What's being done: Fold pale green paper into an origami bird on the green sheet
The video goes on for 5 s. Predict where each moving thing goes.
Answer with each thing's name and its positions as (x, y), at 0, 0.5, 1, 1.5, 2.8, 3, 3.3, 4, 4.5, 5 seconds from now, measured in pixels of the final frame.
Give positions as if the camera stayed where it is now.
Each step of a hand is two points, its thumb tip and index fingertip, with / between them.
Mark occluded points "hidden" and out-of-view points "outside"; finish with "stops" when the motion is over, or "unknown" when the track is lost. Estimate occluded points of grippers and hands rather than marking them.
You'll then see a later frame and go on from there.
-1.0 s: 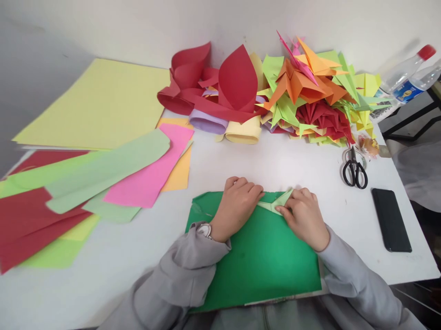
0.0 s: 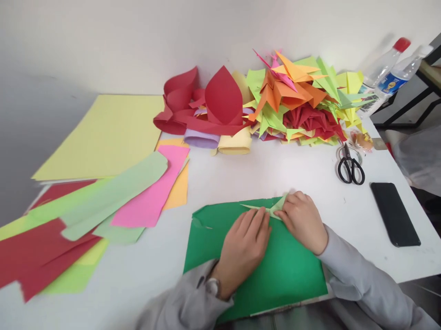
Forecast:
left hand: (269, 226)/(269, 214) (277, 237)/(269, 211) (266, 221)/(269, 217) (265, 219)/(268, 218) (280, 240)/(278, 220) (281, 240)/(278, 220) (281, 240)/(280, 221) (278, 248)/(273, 227) (280, 251)/(275, 225) (282, 252)/(275, 225)
right hand: (276, 210)/(283, 216) (279, 210)/(284, 216) (278, 213)/(285, 219) (278, 213)/(284, 219) (278, 213)/(278, 204) (278, 212)/(278, 204) (279, 212)/(278, 204) (279, 213)/(276, 209) stops

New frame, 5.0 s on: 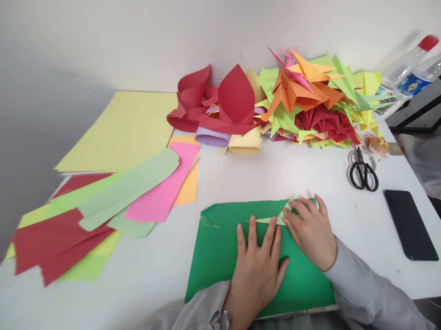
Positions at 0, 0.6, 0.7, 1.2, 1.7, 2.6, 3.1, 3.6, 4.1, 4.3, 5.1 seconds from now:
left hand: (288, 257)/(282, 228) (278, 238)/(277, 223) (273, 228)/(275, 218) (275, 219)/(276, 220) (272, 217)/(275, 220) (268, 215)/(275, 217) (258, 224)/(268, 218) (281, 251)/(274, 224) (276, 251)/(276, 224) (278, 252)/(276, 223) (280, 248)/(262, 220)
right hand: (285, 218)/(282, 211) (284, 216)/(283, 212) (284, 216)/(283, 212) (281, 220)/(279, 209) (284, 218)/(279, 210) (280, 222)/(277, 221) (279, 224)/(274, 221) stops

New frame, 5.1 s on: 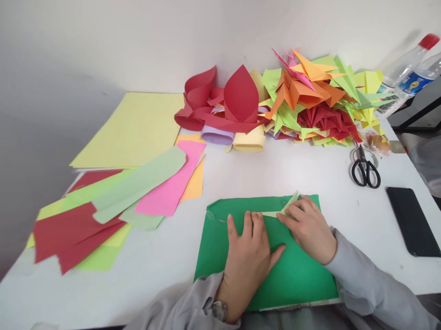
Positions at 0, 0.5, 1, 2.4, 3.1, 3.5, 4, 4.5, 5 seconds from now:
pale green origami bird: (280, 213) (280, 213) (280, 213) (290, 206) (291, 206) (288, 209) (288, 211) stops
left hand: (283, 243)/(266, 216) (272, 230)/(253, 214) (264, 214)/(265, 212) (287, 223)/(289, 218) (286, 217)/(292, 214) (285, 219)/(293, 219) (285, 223)/(292, 224) (279, 217)/(285, 219) (280, 218)/(284, 221)
right hand: (285, 219)/(276, 215) (284, 219)/(276, 216) (285, 216)/(279, 214) (292, 220)/(291, 216) (297, 212)/(291, 212) (296, 217)/(289, 218) (296, 223)/(289, 225) (292, 218)/(292, 214) (294, 218)/(295, 224)

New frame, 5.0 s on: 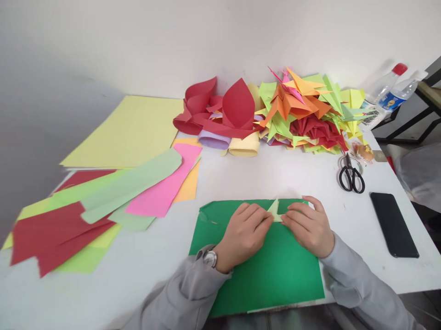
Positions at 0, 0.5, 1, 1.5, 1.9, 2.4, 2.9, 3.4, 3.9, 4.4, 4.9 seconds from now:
pale green origami bird: (275, 213) (273, 212) (275, 212) (277, 216) (278, 213) (278, 214) (279, 212) (285, 205) (288, 219) (275, 230) (271, 227)
left hand: (270, 219)/(274, 222) (268, 218)/(272, 221) (274, 228)/(277, 228) (270, 230)/(275, 229) (274, 231)/(275, 230) (271, 229)/(277, 225) (265, 224)/(272, 220) (249, 208)/(256, 207) (258, 212)/(264, 209) (275, 224)/(275, 231) (274, 224)/(273, 229)
right hand: (283, 219)/(284, 225) (287, 219)/(283, 223) (282, 222)/(278, 224) (287, 223)/(280, 224) (284, 227)/(279, 233) (285, 224)/(280, 230) (288, 218)/(283, 223) (298, 209)/(291, 210) (294, 221)/(293, 225) (283, 221)/(277, 234) (277, 229)/(282, 237)

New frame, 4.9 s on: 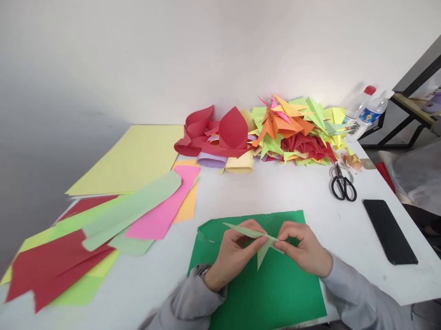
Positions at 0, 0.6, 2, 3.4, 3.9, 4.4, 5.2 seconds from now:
pale green origami bird: (267, 241) (269, 234) (269, 241) (271, 257) (272, 257) (270, 259) (271, 252)
left hand: (268, 238)/(268, 243) (273, 237)/(267, 252) (274, 240)/(270, 259) (273, 238)/(271, 251) (276, 241)/(261, 256) (275, 235)/(264, 259) (273, 243)/(273, 235)
right hand: (272, 243)/(279, 251) (274, 235)/(281, 243) (274, 236)/(278, 240) (282, 247)/(281, 252) (276, 252)/(276, 253) (275, 245)/(274, 253) (279, 235)/(275, 242)

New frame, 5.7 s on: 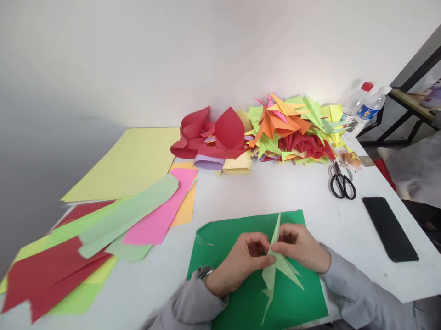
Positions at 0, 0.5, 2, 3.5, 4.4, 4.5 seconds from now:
pale green origami bird: (274, 258) (276, 261) (269, 274) (268, 277) stops
left hand: (280, 261)/(266, 257) (280, 251)/(272, 265) (277, 247)/(275, 266) stops
right hand: (269, 246)/(278, 249) (274, 237)/(278, 246) (275, 236)/(273, 242) (275, 236)/(278, 238) (281, 223)/(280, 229) (281, 224)/(280, 230)

